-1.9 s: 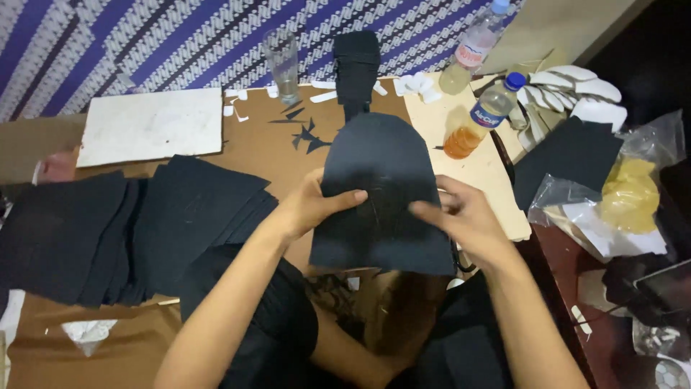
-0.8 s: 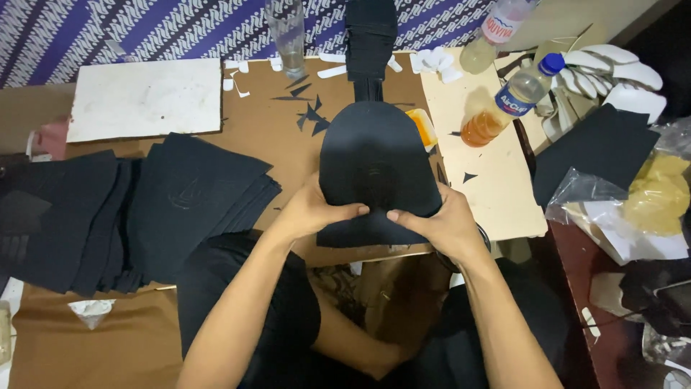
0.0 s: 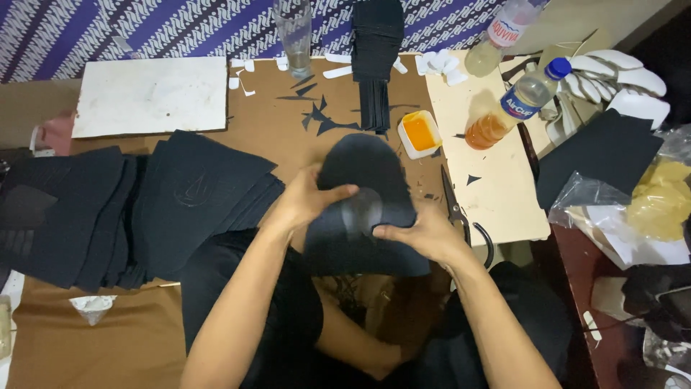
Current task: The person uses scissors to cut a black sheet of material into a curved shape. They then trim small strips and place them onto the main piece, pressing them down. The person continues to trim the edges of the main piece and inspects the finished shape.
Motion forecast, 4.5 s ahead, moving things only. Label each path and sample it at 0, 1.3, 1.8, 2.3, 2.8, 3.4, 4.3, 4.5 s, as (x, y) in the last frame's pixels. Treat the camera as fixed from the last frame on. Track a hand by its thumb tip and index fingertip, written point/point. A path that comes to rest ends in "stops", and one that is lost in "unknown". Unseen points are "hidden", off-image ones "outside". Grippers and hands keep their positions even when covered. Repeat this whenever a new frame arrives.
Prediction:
black curved fabric sheet: (364, 209) (344, 200) (295, 198) (306, 194) (315, 194) (327, 187) (337, 242) (347, 219)
small white tub of orange glue: (419, 134) (419, 134) (415, 131) (413, 170) stops
left hand: (360, 195)/(346, 176) (334, 163)/(321, 150) (288, 160)/(264, 148) (302, 160)/(288, 149) (309, 161)/(296, 150) (312, 155)/(308, 152) (333, 181)/(345, 181) (330, 159)/(356, 166)
right hand: (373, 227)/(383, 209) (379, 210)/(391, 197) (404, 157)/(437, 117) (402, 198)/(427, 158) (410, 187)/(416, 173) (432, 200)/(439, 190) (411, 217)/(439, 154) (421, 197)/(473, 148)

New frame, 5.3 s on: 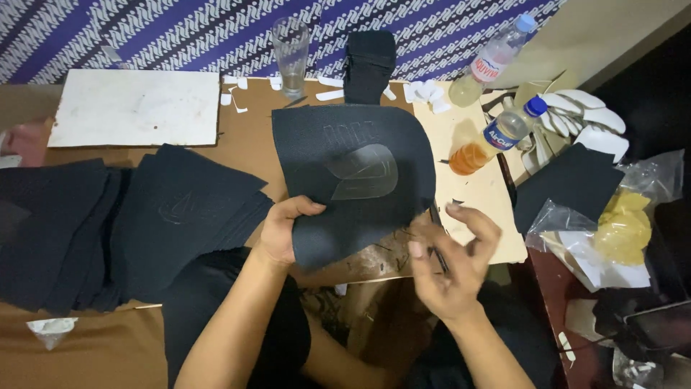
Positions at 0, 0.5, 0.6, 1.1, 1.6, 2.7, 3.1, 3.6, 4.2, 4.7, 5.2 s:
left hand: (317, 217)/(333, 205) (314, 225)/(332, 214) (315, 226)/(333, 215) (313, 231)/(329, 217) (313, 226)/(328, 214) (313, 222)/(318, 216) (315, 214)/(323, 215) (323, 216)/(335, 223) (322, 216)/(326, 224) stops
right hand: (414, 241)/(416, 231) (399, 235)/(393, 218) (398, 236)/(392, 218) (393, 239)/(388, 216) (393, 241)/(389, 215) (395, 247)/(392, 213) (415, 260)/(411, 238) (392, 248)/(385, 214) (384, 248)/(379, 211) (382, 250)/(376, 218) (407, 256)/(406, 222)

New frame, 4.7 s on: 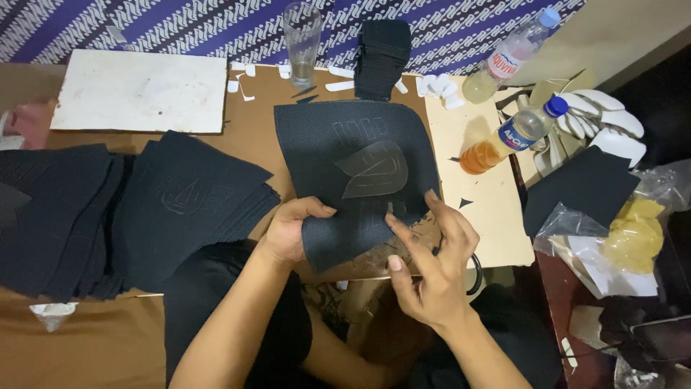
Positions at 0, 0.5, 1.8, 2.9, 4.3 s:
right hand: (396, 254)/(390, 220) (421, 262)/(421, 225) (388, 254)/(381, 212) (397, 239)/(388, 210) (394, 239)/(387, 223)

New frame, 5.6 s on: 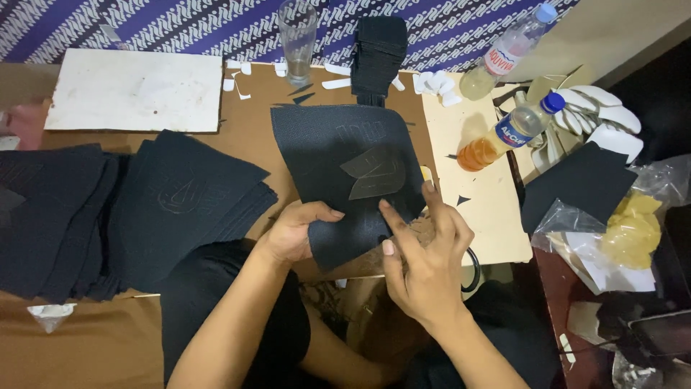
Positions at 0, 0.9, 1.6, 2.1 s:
black curved fabric sheet: (352, 179) (348, 177) (346, 176) (334, 161)
left hand: (337, 214)/(351, 213) (332, 208)/(348, 211) (326, 209)/(334, 217) (320, 197)/(327, 198)
right hand: (391, 239)/(382, 207) (387, 249)/(376, 215) (388, 250)/(375, 219) (452, 202)/(443, 176)

